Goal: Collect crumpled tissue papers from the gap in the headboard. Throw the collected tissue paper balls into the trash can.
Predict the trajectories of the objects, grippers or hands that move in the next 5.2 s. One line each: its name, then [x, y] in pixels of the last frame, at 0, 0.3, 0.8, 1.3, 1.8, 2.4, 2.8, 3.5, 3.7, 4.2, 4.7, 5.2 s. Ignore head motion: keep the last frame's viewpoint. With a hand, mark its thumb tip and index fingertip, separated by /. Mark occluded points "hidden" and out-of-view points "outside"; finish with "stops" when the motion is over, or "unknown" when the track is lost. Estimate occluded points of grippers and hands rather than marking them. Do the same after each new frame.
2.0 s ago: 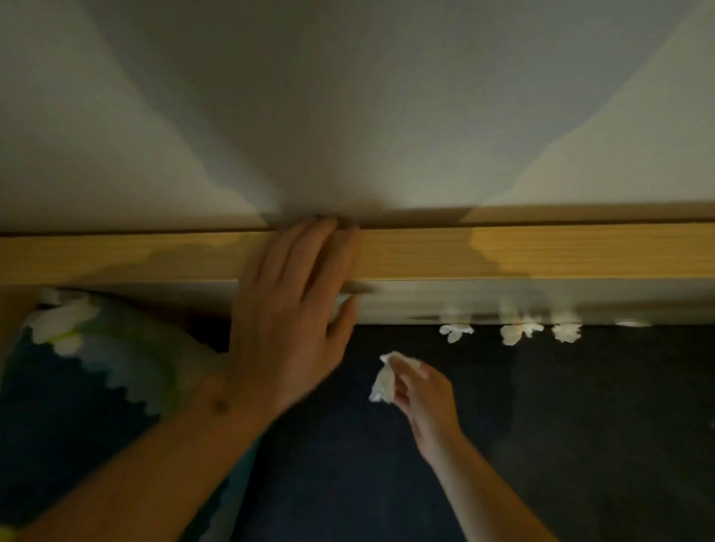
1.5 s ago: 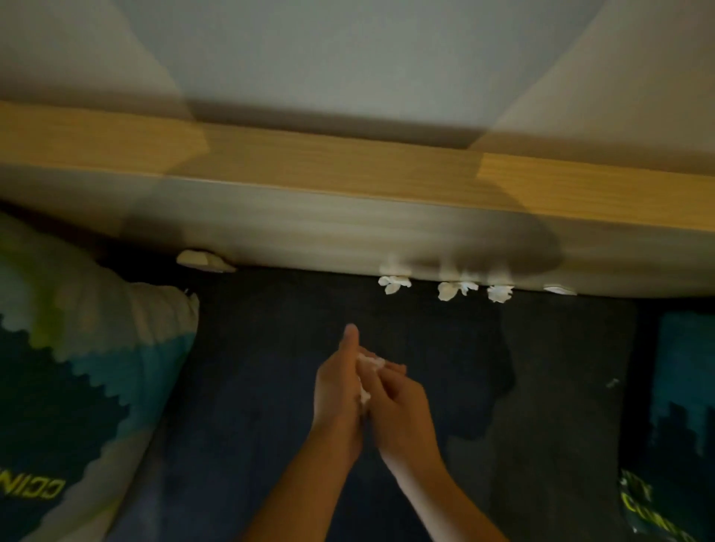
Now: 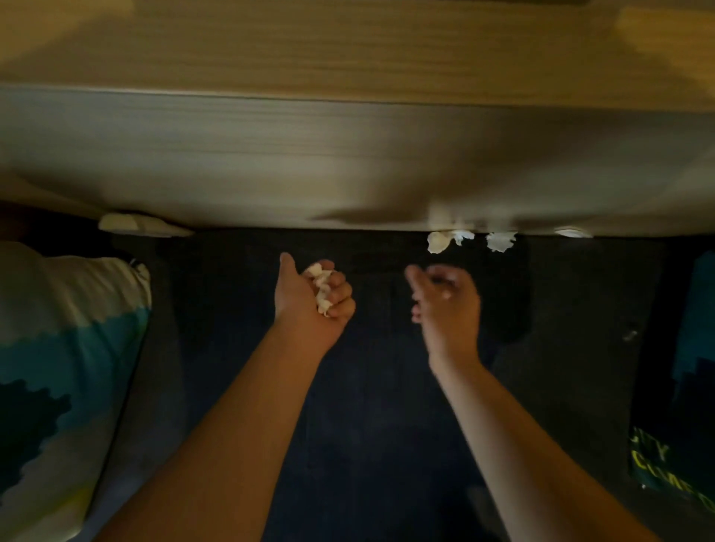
crumpled white tissue: [317, 275] [326, 258] [339, 261] [383, 283] [370, 281] [351, 302] [276, 396] outside hidden hidden hidden hidden
crumpled white tissue: [324, 300] [332, 289] [345, 293] hidden hidden hidden hidden hidden hidden hidden hidden hidden
crumpled white tissue: [448, 239] [448, 238] [390, 274] [391, 299] hidden hidden hidden hidden hidden hidden hidden hidden
crumpled white tissue: [500, 241] [500, 241] [500, 241] [500, 241] [513, 235] [442, 324] [364, 373] outside hidden hidden hidden hidden
left hand: [289, 251]/[325, 273] [296, 234]/[344, 249] [321, 237]/[361, 252] [406, 265]/[406, 278] [378, 266]/[390, 258] [353, 282]/[372, 274] [268, 373]/[285, 359] outside unknown
right hand: [410, 270]/[424, 271] [423, 234]/[458, 236] [384, 274]/[387, 275] [395, 301]/[389, 289] [500, 235]/[501, 241] [435, 322]/[416, 321] [371, 377]/[346, 382] outside unknown

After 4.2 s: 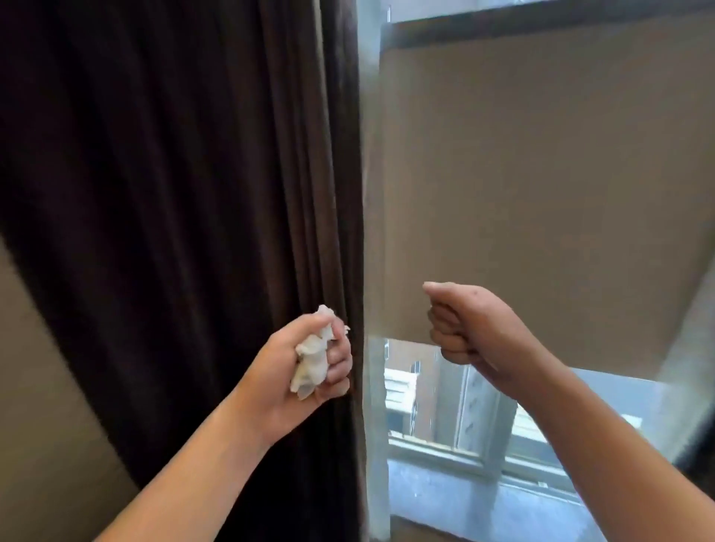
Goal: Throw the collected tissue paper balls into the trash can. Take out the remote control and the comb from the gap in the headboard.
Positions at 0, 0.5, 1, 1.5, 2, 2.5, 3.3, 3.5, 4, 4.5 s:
crumpled white tissue: [313, 358] [164, 190] [168, 355] outside outside outside hidden hidden hidden hidden
crumpled white tissue: outside [336, 443] [226, 331] outside outside outside hidden hidden hidden hidden
left hand: [342, 324]/[339, 340] [196, 155]/[199, 166] [180, 337]/[186, 331] outside outside outside outside [349, 534]/outside outside unknown
right hand: [424, 288]/[462, 316] [264, 135]/[308, 172] [224, 328]/[234, 337] outside outside outside outside [362, 529]/[358, 530] outside unknown

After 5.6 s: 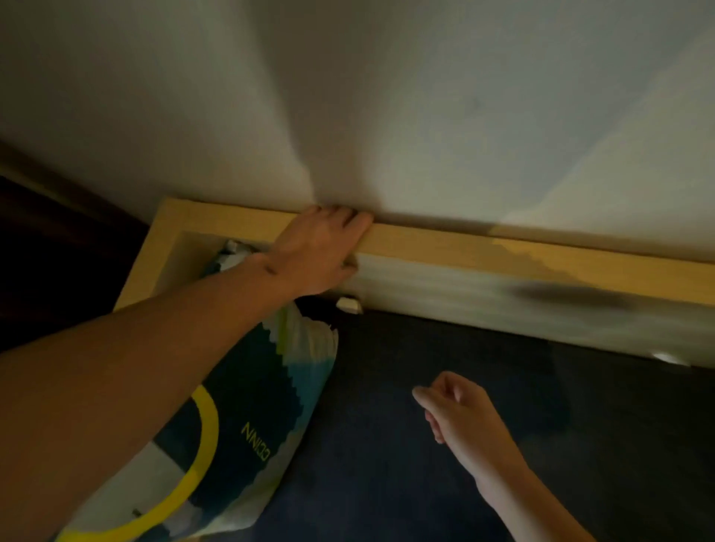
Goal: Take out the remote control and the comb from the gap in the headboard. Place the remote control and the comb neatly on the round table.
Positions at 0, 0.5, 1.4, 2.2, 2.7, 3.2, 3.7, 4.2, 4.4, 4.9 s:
white remote control: [350, 305] [381, 327] [464, 386] [550, 411] [554, 408] [565, 425] outside hidden hidden hidden
white comb: [670, 358] [670, 358] [670, 358] [670, 358] [663, 359] [646, 388] hidden hidden hidden hidden
left hand: [352, 270]/[357, 227] [361, 270]/[354, 222] [451, 326]/[468, 281] [584, 397]/[572, 387] [586, 395]/[572, 387] [597, 406]/[585, 401] outside unknown
right hand: [415, 387]/[432, 408] [355, 300]/[344, 306] [468, 396]/[442, 383] [678, 374]/[650, 372] [661, 359]/[659, 352] [649, 416]/[659, 434] unknown

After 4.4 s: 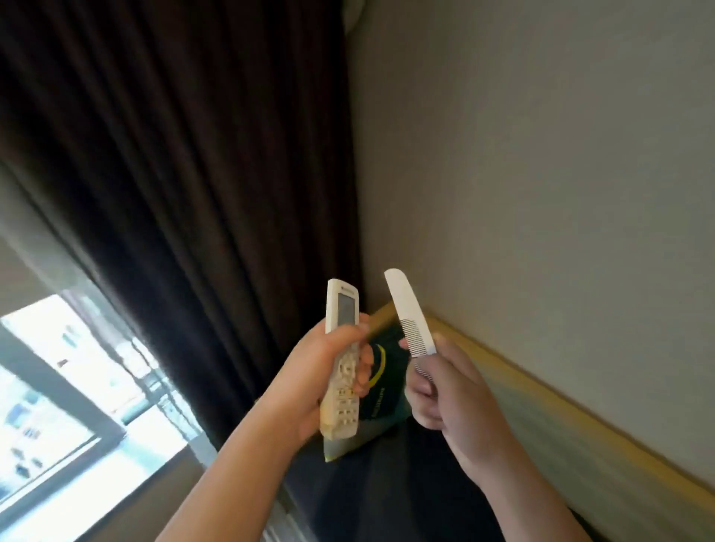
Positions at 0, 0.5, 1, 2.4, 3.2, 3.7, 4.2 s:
white comb: [412, 322] outside hidden hidden hidden hidden hidden
right hand: [418, 359]/[399, 346] outside unknown

